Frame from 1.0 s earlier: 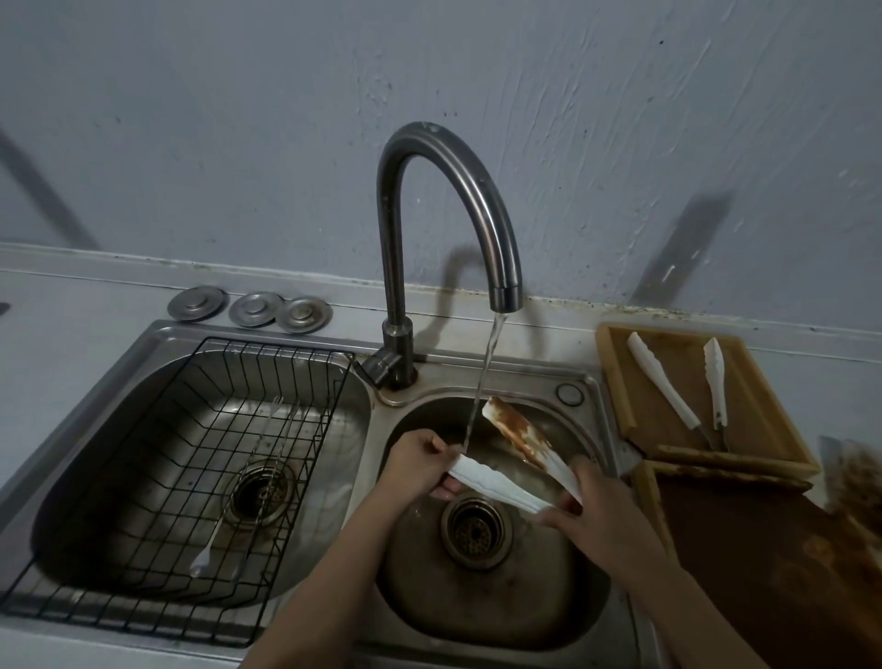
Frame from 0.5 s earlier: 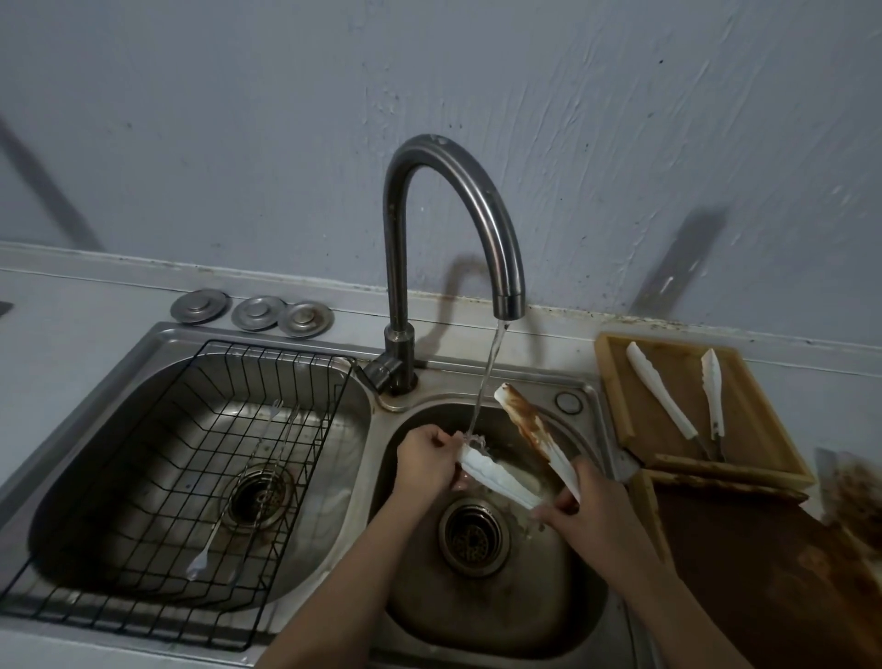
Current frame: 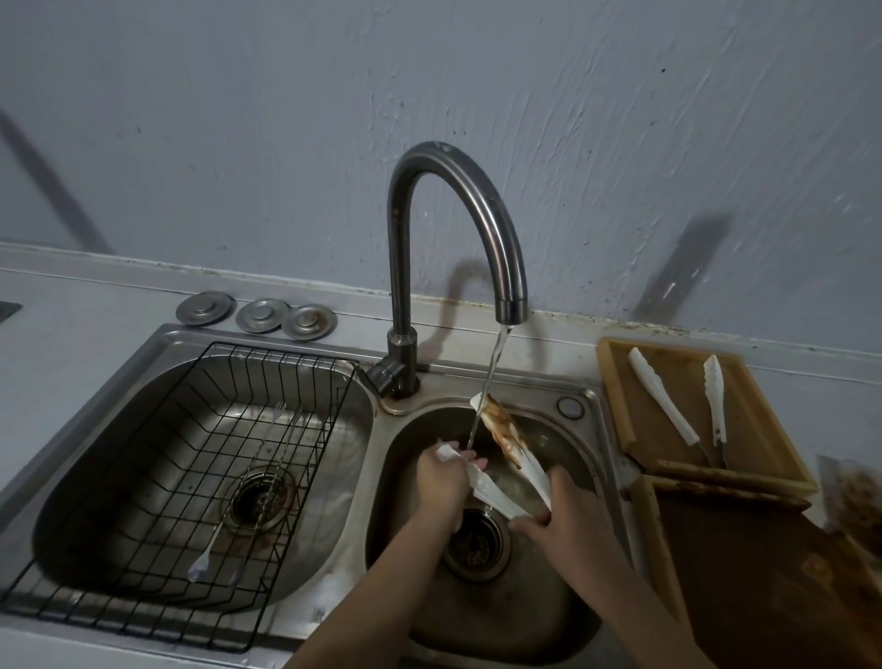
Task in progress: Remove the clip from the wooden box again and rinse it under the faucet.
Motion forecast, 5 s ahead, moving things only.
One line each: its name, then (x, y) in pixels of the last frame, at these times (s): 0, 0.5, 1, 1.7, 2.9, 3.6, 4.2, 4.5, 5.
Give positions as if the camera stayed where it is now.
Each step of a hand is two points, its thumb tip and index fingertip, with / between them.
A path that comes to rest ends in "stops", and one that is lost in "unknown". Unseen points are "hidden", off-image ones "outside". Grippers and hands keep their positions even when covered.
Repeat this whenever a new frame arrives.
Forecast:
white plastic tongs (clip): (513, 480) (494, 469) (469, 472) (466, 466) (465, 455) (453, 502) (474, 462) (504, 472) (521, 471)
left hand: (459, 456)/(464, 446) (509, 476)/(523, 497) (456, 467)/(463, 495) (452, 468)/(456, 497) (444, 456)/(449, 491) (436, 484)/(462, 500) (474, 457)/(502, 445) (447, 443)/(441, 414) (466, 454)/(455, 420)
right hand: (508, 520)/(532, 486) (496, 508)/(502, 479) (496, 508)/(449, 453) (513, 472)/(505, 413) (521, 416)/(512, 413) (497, 403)/(489, 404) (493, 455)/(456, 485) (509, 464)/(519, 478) (530, 484)/(547, 483)

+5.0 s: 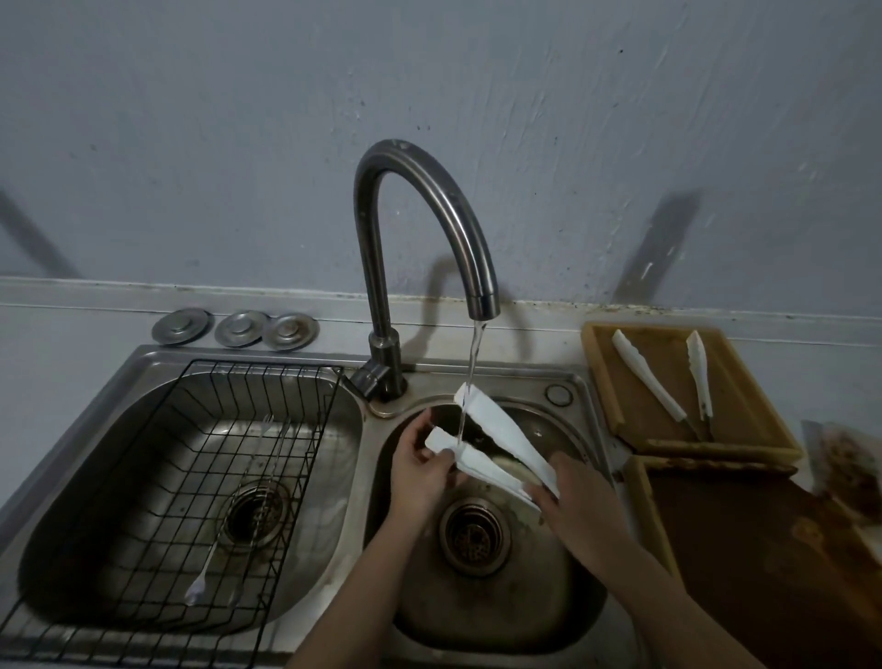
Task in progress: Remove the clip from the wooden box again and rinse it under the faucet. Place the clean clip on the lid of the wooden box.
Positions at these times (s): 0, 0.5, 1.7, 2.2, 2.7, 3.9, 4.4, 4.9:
white plastic tongs (clip): (513, 463) (490, 462) (435, 440) (489, 465) (492, 479) (482, 518) (604, 403) (666, 382)
metal faucet lever handle: (361, 381) (361, 381) (361, 381) (361, 381) (363, 360) (364, 364) (352, 384) (352, 384)
left hand: (457, 451)/(444, 418) (441, 409)/(452, 414) (391, 397)/(423, 401) (378, 387)/(383, 382) (363, 367)/(348, 362) (364, 377)/(346, 370) (473, 441)/(470, 437) (588, 434)/(613, 413)
right hand: (522, 476)/(539, 473) (490, 468)/(500, 457) (438, 429)/(457, 461) (479, 457)/(482, 490) (496, 444)/(488, 504) (483, 504)/(498, 501) (590, 412)/(619, 385) (656, 393)/(683, 373)

